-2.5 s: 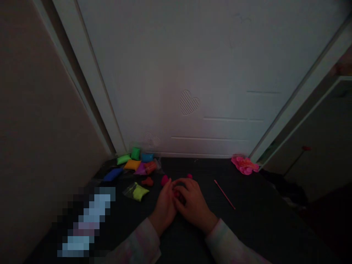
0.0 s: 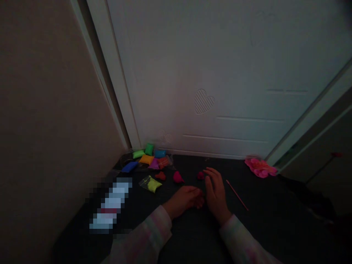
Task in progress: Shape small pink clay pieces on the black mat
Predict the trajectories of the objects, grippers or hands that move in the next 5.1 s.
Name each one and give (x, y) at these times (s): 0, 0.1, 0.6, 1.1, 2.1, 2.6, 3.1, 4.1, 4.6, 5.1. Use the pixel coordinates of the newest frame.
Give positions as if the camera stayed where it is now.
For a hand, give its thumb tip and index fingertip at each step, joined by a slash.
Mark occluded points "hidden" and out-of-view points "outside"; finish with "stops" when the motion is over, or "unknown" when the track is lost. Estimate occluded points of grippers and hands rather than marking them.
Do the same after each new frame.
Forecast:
small pink clay roll: hidden hidden (186, 181) (194, 179) (195, 181) (195, 182) (192, 180) (188, 206) (186, 221) (185, 218)
left hand: (201, 189)/(203, 196) (203, 194)/(203, 193) (186, 173)/(189, 186) (190, 179)/(193, 176) (195, 183)/(196, 177) (194, 182)/(195, 176) (191, 179)/(191, 173) (180, 179)/(185, 174) stops
right hand: (208, 178)/(203, 173) (209, 178)/(203, 173) (208, 178)/(201, 174) (205, 179)/(200, 174) (199, 183)/(196, 176) (200, 182)/(197, 175) (195, 185)/(192, 178) (196, 236)/(186, 214) (194, 238)/(183, 214) (193, 234)/(185, 210)

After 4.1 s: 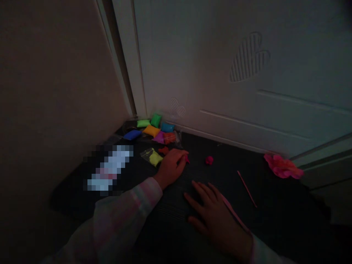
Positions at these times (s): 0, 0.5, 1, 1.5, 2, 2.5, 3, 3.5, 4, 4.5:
small pink clay roll: (189, 186) (183, 199) (183, 196) (183, 193) (180, 195) (185, 195) (186, 192) (188, 188) (185, 192) (182, 196)
right hand: (191, 215)/(185, 193) (189, 216)/(182, 193) (188, 212)/(184, 189) (187, 215)/(183, 190) (182, 221)/(174, 200) (187, 216)/(179, 199) (186, 216)/(181, 192) (186, 212)/(183, 190) (185, 214)/(181, 191) (183, 216)/(180, 191)

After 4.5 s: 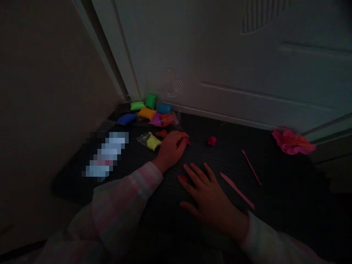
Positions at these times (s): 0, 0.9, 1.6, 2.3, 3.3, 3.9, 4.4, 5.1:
small pink clay roll: (183, 178) hidden hidden hidden hidden (192, 164) stops
left hand: (185, 139)/(189, 138) (185, 139)/(189, 139) (184, 139)/(189, 139) (189, 149)/(194, 149) (188, 147)/(193, 146) stops
right hand: (185, 196)/(181, 174) (186, 192)/(184, 170) (187, 189)/(182, 171) (185, 192)/(182, 171) (186, 189)/(186, 167) (187, 189)/(186, 167) (187, 191)/(185, 168) (187, 188)/(187, 166)

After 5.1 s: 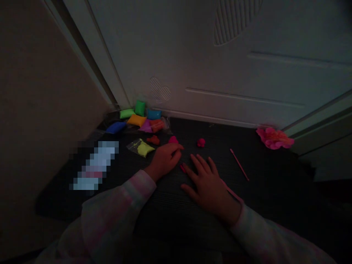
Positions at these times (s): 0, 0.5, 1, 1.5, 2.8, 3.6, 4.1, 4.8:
small pink clay roll: (183, 168) (178, 177) (179, 174) (180, 171) hidden (187, 172) (188, 179) (191, 166)
pink plastic clay knife: (230, 191) (230, 191) (230, 191) (230, 191) (230, 191) (222, 182) (218, 178) (198, 165)
left hand: (179, 151)/(184, 150) (179, 151)/(184, 150) (179, 151)/(184, 151) (178, 151)/(184, 150) (179, 151)/(183, 150) (189, 173)/(185, 169) (187, 183)/(184, 177) (191, 168)/(189, 167)
right hand: (180, 192)/(179, 171) (178, 197)/(175, 174) (178, 196)/(176, 172) (178, 193)/(176, 172) (176, 192)/(173, 172) (202, 174)/(199, 165) (216, 176)/(222, 183) (201, 173)/(197, 166)

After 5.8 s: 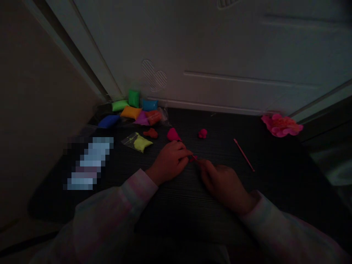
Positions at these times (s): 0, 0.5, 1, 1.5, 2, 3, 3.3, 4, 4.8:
small pink clay flower: (202, 133) (202, 133) (202, 133) (202, 133) (202, 133) (202, 133) (202, 133) (202, 134) (170, 165)
pink plastic clay knife: (197, 161) (197, 161) (197, 161) (197, 161) (208, 148) (227, 160) stops
left hand: (188, 156)/(193, 156) (188, 157)/(193, 157) (185, 153)/(190, 153) (192, 163)/(191, 160) (190, 161)/(189, 161) (184, 155)/(188, 153) (183, 154)/(188, 149) (183, 140)/(185, 135) (165, 135)/(191, 138)
right hand: (202, 171)/(197, 163) (202, 171)/(198, 166) (200, 169)/(198, 165) (201, 170)/(199, 165) (211, 158)/(209, 151) (197, 159)/(196, 155) (195, 158)/(194, 153) (206, 137)/(204, 130) (177, 174)/(172, 162)

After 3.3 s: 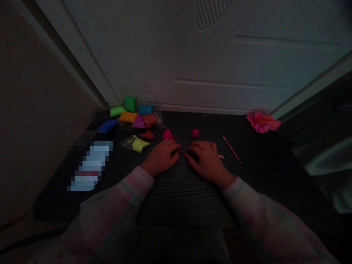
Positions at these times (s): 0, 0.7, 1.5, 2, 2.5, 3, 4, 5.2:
small pink clay flower: (195, 133) (193, 133) (167, 162) (187, 141) (185, 143) (181, 149) (182, 147) (184, 143)
left hand: (178, 153)/(182, 148) (177, 139)/(179, 135) (160, 135)/(184, 136) (179, 145)/(180, 132) (185, 152)/(183, 135) (188, 157)/(184, 138) (187, 156)/(181, 140) (183, 150)/(180, 144)
right hand: (189, 155)/(188, 151) (196, 135)/(195, 130) (172, 169)/(168, 158) (191, 151)/(189, 139) (189, 147)/(190, 137) (187, 148)/(183, 143) (189, 146)/(186, 142) (188, 147)/(190, 141)

